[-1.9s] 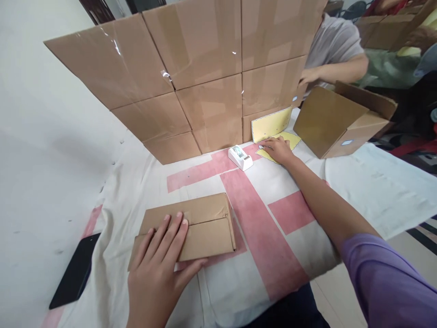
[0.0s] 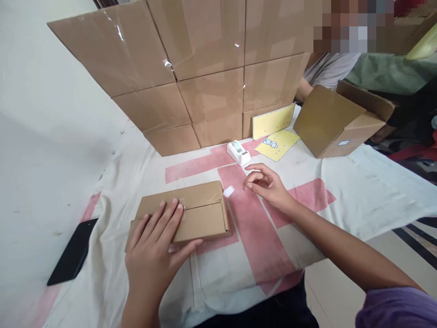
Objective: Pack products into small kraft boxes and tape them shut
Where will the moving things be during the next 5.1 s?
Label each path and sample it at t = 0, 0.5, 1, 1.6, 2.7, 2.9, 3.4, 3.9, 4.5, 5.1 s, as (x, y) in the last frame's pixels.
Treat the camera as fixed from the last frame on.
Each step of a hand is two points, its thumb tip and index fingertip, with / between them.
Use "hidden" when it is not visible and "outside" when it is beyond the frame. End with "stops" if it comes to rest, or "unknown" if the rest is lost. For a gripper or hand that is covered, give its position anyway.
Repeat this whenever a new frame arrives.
small blue-bordered white label: (229, 191) (245, 217) (241, 214) (252, 207) (255, 209) (254, 211) (253, 222) (252, 223) (247, 226) (244, 222)
left hand: (196, 232)/(184, 204) (197, 230)/(185, 204) (196, 230)/(184, 204) (197, 231)/(184, 204) (221, 233)/(216, 214) (251, 232)/(245, 225) (246, 232)/(249, 232) (247, 231)/(251, 234) (242, 229)/(247, 233) (241, 228)/(248, 231)
right hand: (247, 185)/(245, 171) (252, 216)/(242, 219) (243, 216)/(244, 217) (252, 206)/(245, 206) (253, 206)/(254, 212) (253, 211)/(254, 213) (255, 222)/(256, 225) (254, 223)/(257, 229) (254, 232)/(255, 230) (252, 224)/(254, 229)

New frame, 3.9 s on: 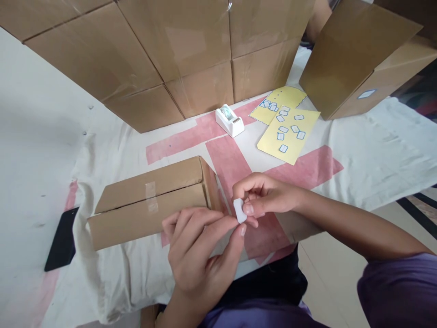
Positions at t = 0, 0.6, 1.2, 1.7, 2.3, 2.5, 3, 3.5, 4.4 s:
small blue-bordered white label: (240, 210) (234, 215) (231, 208) (231, 212) (233, 212) (235, 214) (235, 213) (234, 211) (226, 214)
left hand: (234, 219)/(239, 225) (228, 217)/(233, 223) (228, 215)/(235, 219) (235, 215)/(234, 222) (231, 216)/(235, 223) (229, 216)/(233, 222) (225, 217)/(227, 224) (220, 214)/(223, 224) (215, 221)/(221, 229)
right hand: (242, 212)/(247, 217) (242, 222)/(243, 221) (240, 212)/(243, 216) (242, 217)/(243, 224) (241, 218)/(239, 222) (241, 215)/(242, 221) (246, 207)/(251, 217) (249, 203)/(258, 210) (289, 127)/(299, 137)

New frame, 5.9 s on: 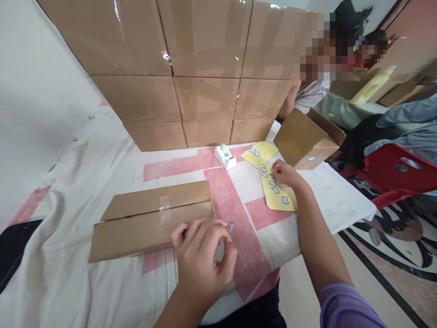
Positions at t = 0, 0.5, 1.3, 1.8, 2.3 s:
small blue-bordered white label: (231, 226) (232, 226) (230, 229) (229, 235) (226, 239)
left hand: (223, 235)/(227, 244) (223, 235)/(228, 244) (222, 238)/(226, 249) (221, 242)/(227, 250) (220, 247)/(226, 249)
right hand: (273, 175)/(274, 170) (273, 177)/(275, 171) (269, 175)/(283, 170) (273, 175)/(285, 172) (273, 172)/(278, 165)

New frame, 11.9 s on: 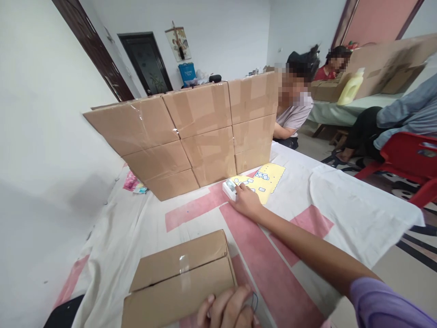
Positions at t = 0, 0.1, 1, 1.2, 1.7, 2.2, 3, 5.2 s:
small taped kraft box: (181, 281) (181, 281) (181, 281) (181, 281) (187, 281) (190, 277) (189, 274) hidden
small blue-bordered white label: hidden (255, 302) outside outside (250, 251) (235, 260) (234, 253) hidden
white tape dispenser: (231, 190) (230, 191) (269, 218) stops
right hand: (232, 199)/(235, 191) (232, 200)/(233, 193) (276, 239)/(273, 219) outside/(255, 302) (249, 255)/(247, 258) (237, 265)/(231, 266) (242, 297)/(228, 266) (129, 171)/(132, 167)

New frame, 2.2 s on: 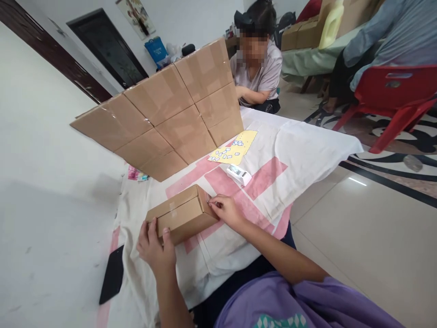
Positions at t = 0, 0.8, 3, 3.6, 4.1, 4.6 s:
small open kraft box: hidden hidden (133, 157) (74, 181) (146, 190) (155, 207)
pink wet wipes pack: (137, 174) (137, 174) (130, 171) (89, 203) (90, 250) hidden
left hand: (166, 228)/(155, 218) (165, 227)/(157, 217) (135, 174)/(133, 174) (72, 204)/(73, 205) (42, 264)/(36, 273) unknown
right hand: (211, 204)/(207, 205) (216, 220)/(204, 205) (126, 163)/(127, 160) (101, 178)/(104, 183) (171, 182)/(170, 187) (182, 200)/(179, 203)

